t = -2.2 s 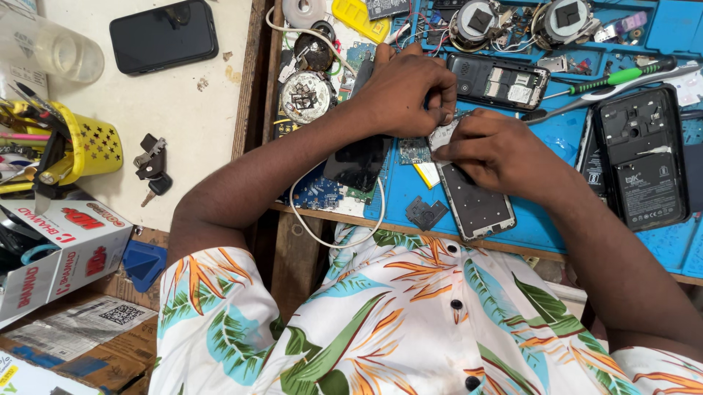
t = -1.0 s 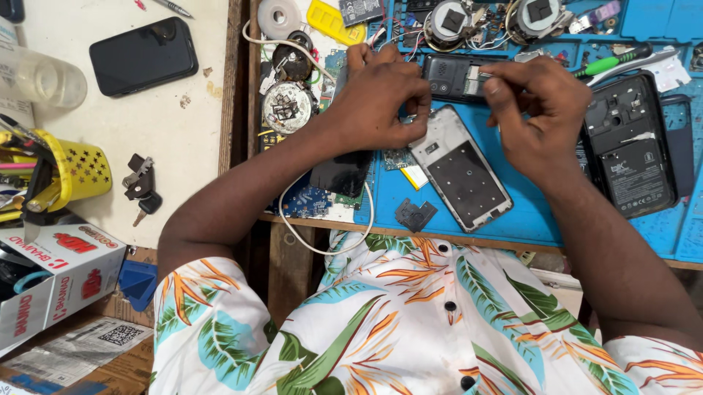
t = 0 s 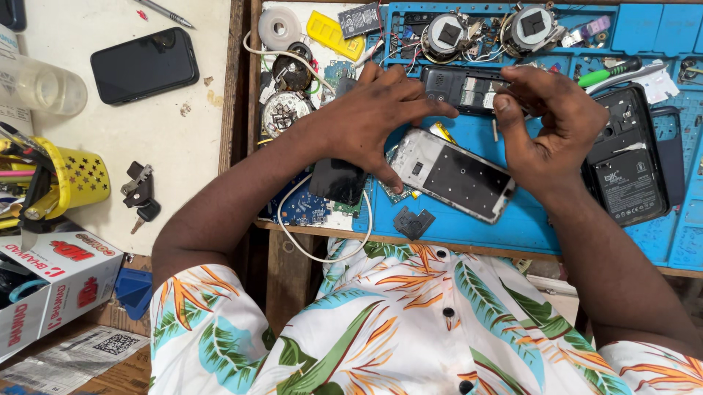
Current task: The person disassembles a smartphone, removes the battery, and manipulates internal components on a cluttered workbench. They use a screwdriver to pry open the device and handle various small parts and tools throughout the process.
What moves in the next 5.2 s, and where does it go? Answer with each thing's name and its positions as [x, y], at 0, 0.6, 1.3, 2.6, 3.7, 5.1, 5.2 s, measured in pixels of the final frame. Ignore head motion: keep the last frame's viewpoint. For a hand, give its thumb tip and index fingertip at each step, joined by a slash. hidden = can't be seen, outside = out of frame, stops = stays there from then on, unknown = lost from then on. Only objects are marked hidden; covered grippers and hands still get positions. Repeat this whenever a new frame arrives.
silver and black smartphone frame: [451, 174] [455, 159] [471, 109] [373, 25] [407, 19] [410, 129] [409, 128]
white and yellow battery with attached circuit board: [415, 170] [415, 170] [415, 170] [446, 155] [585, 92] [673, 57] [673, 57]
small thin metal blade: [503, 86] [521, 76] [562, 67] hidden hidden [483, 161] [441, 187]
left hand: [390, 198]/[449, 112] [408, 210]/[462, 135] [440, 137]/[454, 103] [377, 36]/outside [400, 53]/outside [419, 153]/[414, 142] [420, 152]/[416, 141]
right hand: [504, 92]/[512, 76] [521, 85]/[531, 72] [576, 81]/[598, 51] [450, 186]/[460, 143] [612, 85]/[609, 91] [522, 159]/[536, 143] [492, 148]/[505, 132]

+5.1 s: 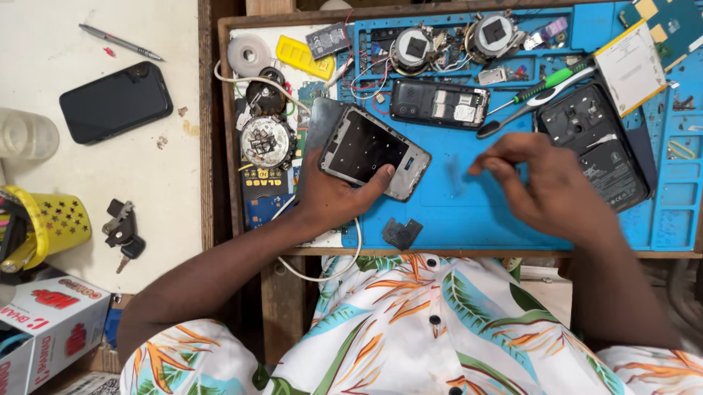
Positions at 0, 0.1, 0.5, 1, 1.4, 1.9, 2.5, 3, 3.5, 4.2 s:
silver and black smartphone frame: [375, 153] [374, 152] [371, 145] [366, 141] [374, 144] [391, 162] [402, 156] [408, 160] [430, 166] [433, 164]
small thin metal blade: [453, 173] [413, 203] [384, 226] [388, 227] [388, 227] [430, 195] [418, 209] [416, 203] stops
left hand: [388, 171]/[382, 158] [389, 169]/[385, 158] [386, 165]/[383, 154] [380, 157]/[373, 135] [385, 174]/[373, 134] [395, 216]/[393, 145] [402, 212]/[383, 115] [406, 232]/[403, 145] [391, 226]/[399, 200] [396, 223]/[403, 199]
right hand: [492, 167]/[503, 152] [461, 158]/[472, 142] [408, 258]/[382, 240] [401, 262]/[389, 241] [400, 259]/[392, 245] [444, 202]/[432, 193] [425, 217]/[424, 211] [426, 212]/[423, 206] [429, 210]/[426, 200] [420, 208]/[422, 203]

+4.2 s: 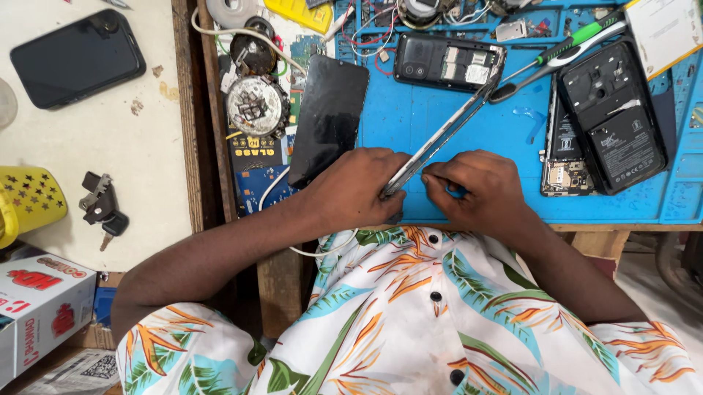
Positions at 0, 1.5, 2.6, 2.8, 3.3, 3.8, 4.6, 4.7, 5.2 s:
small thin metal blade: [425, 170] [429, 163] [453, 138] [439, 155] [449, 142] [466, 128] [451, 138] [443, 155] [437, 152]
left hand: [401, 197]/[408, 171] [403, 192]/[402, 171] [405, 196]/[401, 170] [405, 194]/[403, 169] [404, 196]/[401, 171] [404, 196]/[402, 172] [400, 185]/[392, 178] [401, 181]/[393, 173] [402, 179]/[391, 174]
right hand: [426, 180]/[428, 174] [434, 169]/[437, 165] [460, 137]/[465, 136] [445, 162]/[446, 157] [458, 143]/[461, 141] [472, 128]/[476, 126] [462, 159]/[459, 143] [450, 164]/[452, 156] [443, 160]/[446, 151]

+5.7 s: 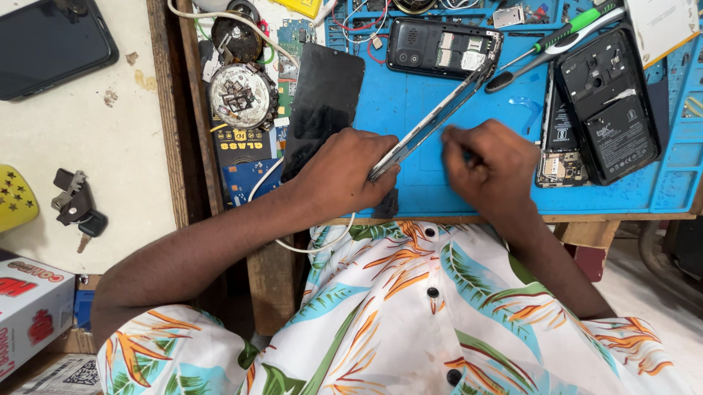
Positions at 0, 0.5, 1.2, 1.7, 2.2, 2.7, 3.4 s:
small thin metal blade: [443, 129] [443, 123] [462, 108] [456, 119] [440, 126] [434, 137] [446, 124]
right hand: [446, 134]/[451, 135] [449, 131]/[453, 125] [467, 116]/[474, 116] [463, 123]/[467, 119] [452, 142]/[448, 130] [444, 144]/[443, 135] [459, 127]/[459, 119]

